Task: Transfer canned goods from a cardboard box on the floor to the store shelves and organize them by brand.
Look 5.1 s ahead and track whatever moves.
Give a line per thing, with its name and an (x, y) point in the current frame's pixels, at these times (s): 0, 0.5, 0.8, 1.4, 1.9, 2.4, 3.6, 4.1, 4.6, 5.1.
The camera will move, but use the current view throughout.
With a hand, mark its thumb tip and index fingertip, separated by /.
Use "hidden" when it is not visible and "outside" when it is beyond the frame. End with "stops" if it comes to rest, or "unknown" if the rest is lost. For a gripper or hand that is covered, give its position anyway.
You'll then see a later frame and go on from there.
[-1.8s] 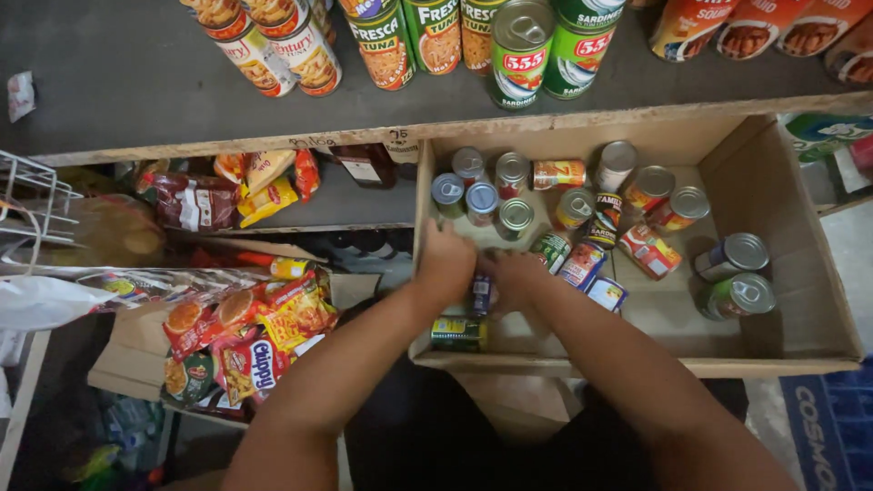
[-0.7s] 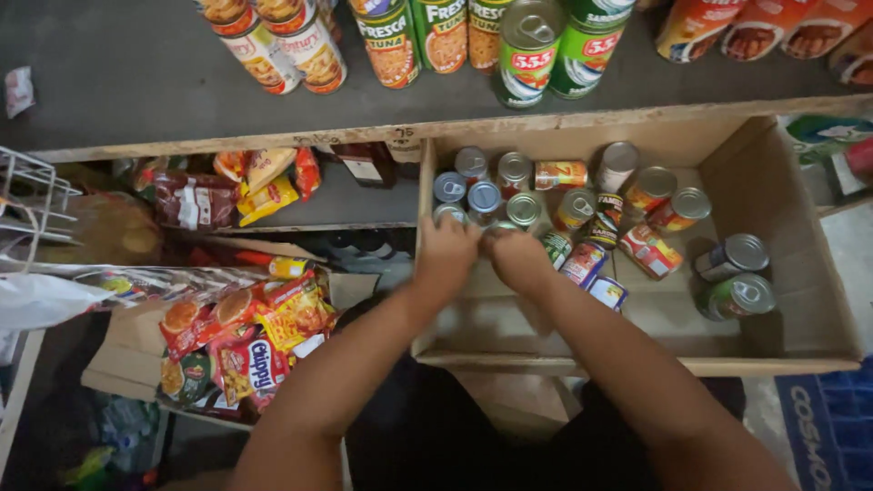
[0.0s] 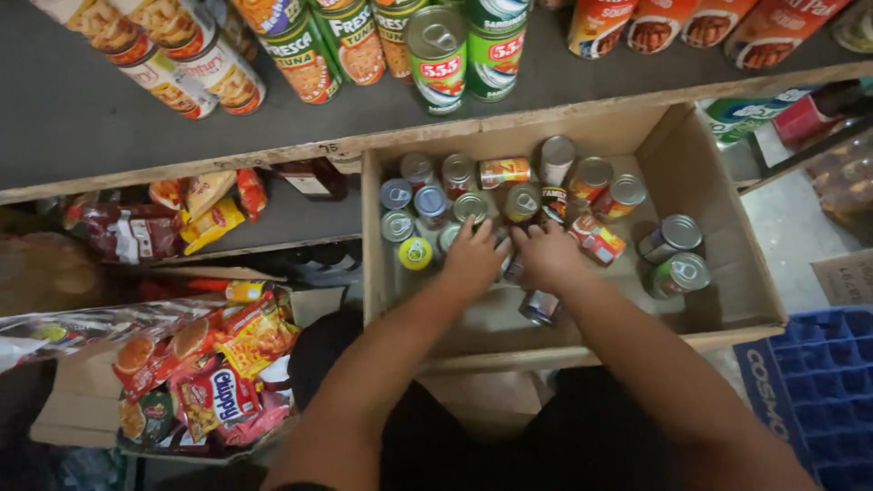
green and white label can: (494, 258) (492, 262) (504, 243) (511, 227) (509, 205) (485, 190) stops
purple and red label can: (517, 265) (520, 263) (519, 260) (530, 264) (519, 236) hidden (502, 225) stops
blue can with red picture: (539, 306) (539, 306) (539, 306) (539, 306) (539, 306) (539, 306) (539, 306) (539, 306) (541, 278) (542, 255)
dark Family sardines can: (552, 206) (552, 206) (552, 206) (552, 206) (552, 206) (546, 208) (544, 212) (550, 196) (547, 183) (547, 183)
red and yellow label can: (597, 240) (597, 240) (597, 240) (597, 240) (597, 240) (597, 240) (597, 240) (597, 240) (578, 247) (559, 254)
left hand: (497, 262)/(504, 245) (481, 277)/(482, 253) (499, 240)/(496, 221) (502, 233)/(506, 213) (499, 215)/(503, 207) (524, 230)/(529, 216) (516, 190)/(533, 182) (503, 173)/(496, 170) (522, 280)/(533, 246) (518, 271)/(532, 238)
right hand: (525, 276)/(514, 231) (532, 282)/(524, 252) (516, 276)/(525, 256) (531, 250)/(522, 244) (518, 257)/(523, 226) (549, 220)/(554, 194) (539, 244)/(559, 205) (542, 213)/(558, 201) (575, 220)/(578, 205) (554, 245)/(578, 215)

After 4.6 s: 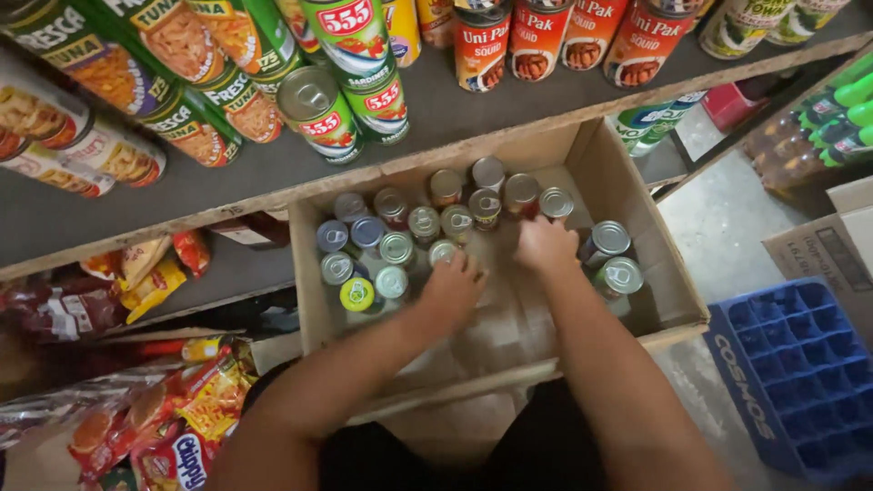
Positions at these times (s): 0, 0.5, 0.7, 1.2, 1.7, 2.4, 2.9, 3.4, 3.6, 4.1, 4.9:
blue can with red picture: (473, 304) (476, 289) (476, 279) hidden hidden hidden hidden hidden hidden (467, 243) (467, 243)
red and yellow label can: (531, 266) (514, 274) (509, 262) (512, 238) (506, 227) hidden hidden hidden hidden (508, 238) (508, 238)
green 555 sardines can: (319, 116) (319, 116) (319, 116) (319, 116) (319, 116) (319, 116) (309, 141) (334, 230) (395, 288) (430, 289) (430, 278)
green 555 sardines can: (346, 33) (346, 33) (346, 33) (346, 33) (346, 33) (346, 33) (353, 45) (424, 194) (448, 253) (458, 291) (449, 286)
left hand: (476, 307)/(482, 272) (469, 300)/(478, 264) (474, 273)/(470, 256) (489, 260)/(493, 249) (483, 244)/(484, 232) (343, 165)/(296, 121) (339, 156)/(290, 133) (374, 249)/(316, 239) (407, 301)/(375, 272) (425, 298)/(429, 270) (435, 290)/(431, 247)
right hand: (520, 240)/(523, 224) (508, 265)/(528, 232) (503, 256)/(518, 220) (505, 249)/(514, 213) (499, 236)/(507, 202) (368, 141)/(403, 74) (334, 90)/outside (413, 224)/(469, 145) (448, 276)/(473, 190) (466, 307)/(461, 267) (449, 284)/(451, 245)

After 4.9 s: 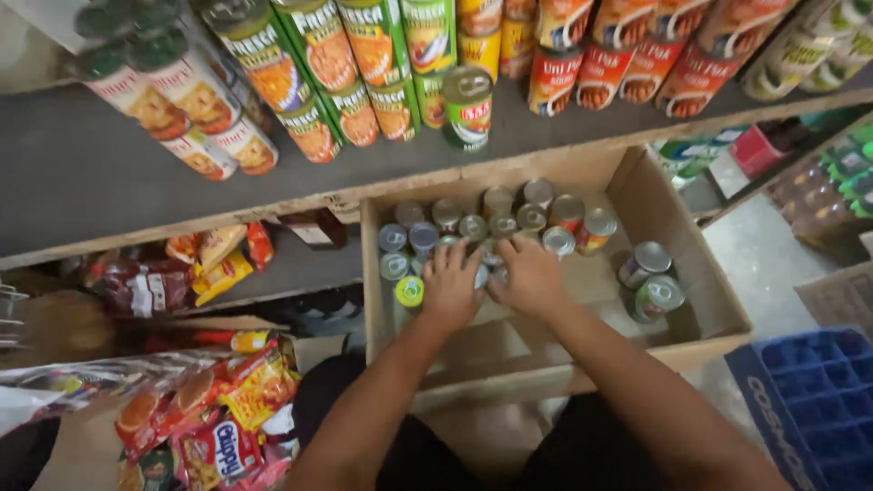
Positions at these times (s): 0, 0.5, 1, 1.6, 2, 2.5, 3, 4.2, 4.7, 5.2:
green 555 sardines can: (479, 276) (462, 289) stops
green 555 sardines can: (468, 108) (464, 107) (491, 134) (475, 299) (465, 307) (462, 286) hidden (452, 338) stops
left hand: (479, 289)/(480, 249) (466, 188)/(434, 120) (479, 190)/(447, 132) (476, 328)/(468, 286) (462, 304)/(452, 294) (456, 291)/(452, 280) outside unknown
right hand: (494, 283)/(500, 247) (456, 141)/(491, 70) (471, 171)/(521, 123) (476, 325)/(477, 275) (474, 322)/(463, 290) (468, 288)/(458, 255) outside unknown

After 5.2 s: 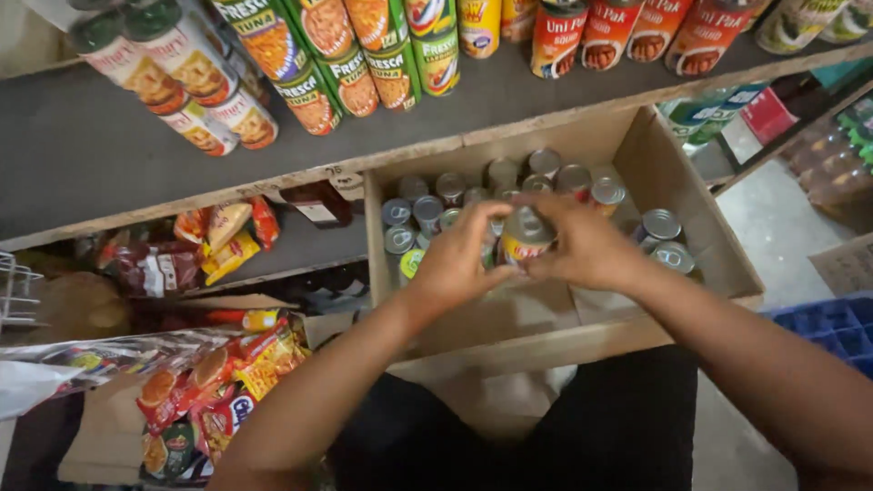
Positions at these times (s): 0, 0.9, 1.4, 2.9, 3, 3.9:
red and yellow 555 can: (525, 235) (509, 273) (501, 295) stops
left hand: (512, 271)/(506, 209) (483, 279)/(488, 262) (500, 147)/(502, 130) unknown
right hand: (527, 268)/(520, 199) (498, 296)/(495, 255) (511, 150)/(520, 128) unknown

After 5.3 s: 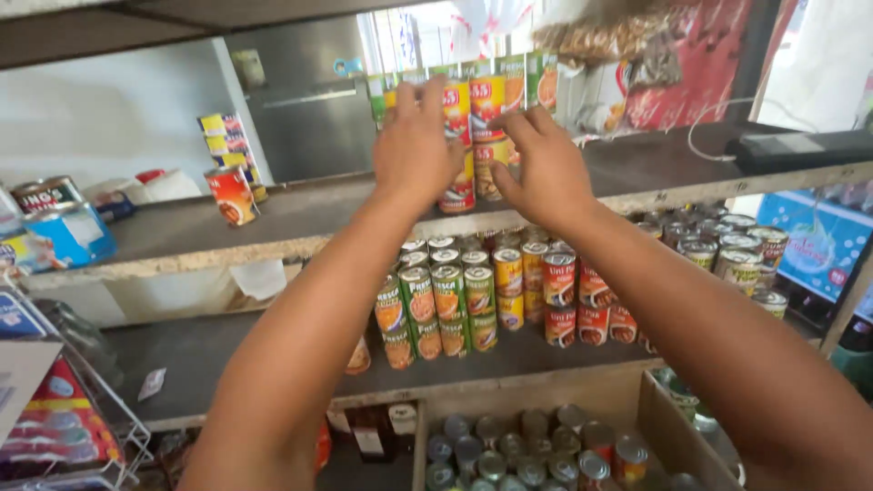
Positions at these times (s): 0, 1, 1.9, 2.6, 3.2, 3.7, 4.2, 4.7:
red and yellow 555 can: (452, 112) (487, 156) outside outside outside stops
red and yellow 555 can: (458, 184) (458, 184) (458, 184) (458, 184) (458, 184) (450, 168) (486, 239) (512, 450)
left hand: (458, 148)/(446, 85) (495, 155)/(477, 111) outside outside (475, 265)/(471, 240) (457, 182)/(438, 146) (490, 254)/(470, 236) (508, 479)/(493, 441)
right hand: (495, 170)/(496, 129) (491, 158)/(522, 117) outside outside (492, 275)/(491, 245) (475, 203)/(481, 140) (493, 257)/(514, 214) outside/(503, 428)

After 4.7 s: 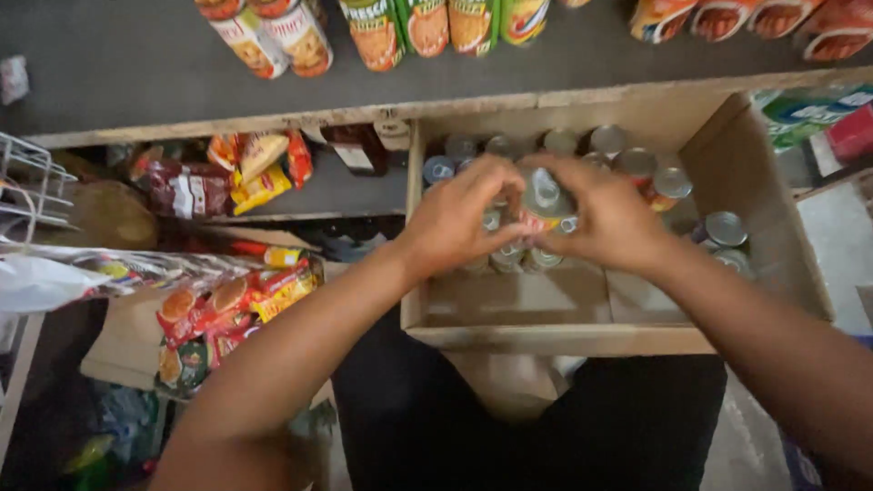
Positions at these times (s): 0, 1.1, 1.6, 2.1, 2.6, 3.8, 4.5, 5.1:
red and yellow 555 can: (546, 202) (437, 317) (426, 381) (426, 381) (426, 381) (426, 381) hidden hidden
yellow 555 can: hidden hidden hidden hidden hidden hidden (485, 288) (474, 317)
red and yellow 555 can: hidden hidden hidden hidden hidden hidden (548, 267) (497, 320)
left hand: (528, 230)/(517, 186) (440, 273)/(441, 269) (493, 158)/(513, 89) unknown
right hand: (534, 246)/(532, 166) (452, 309)/(443, 296) (499, 169)/(499, 136) unknown

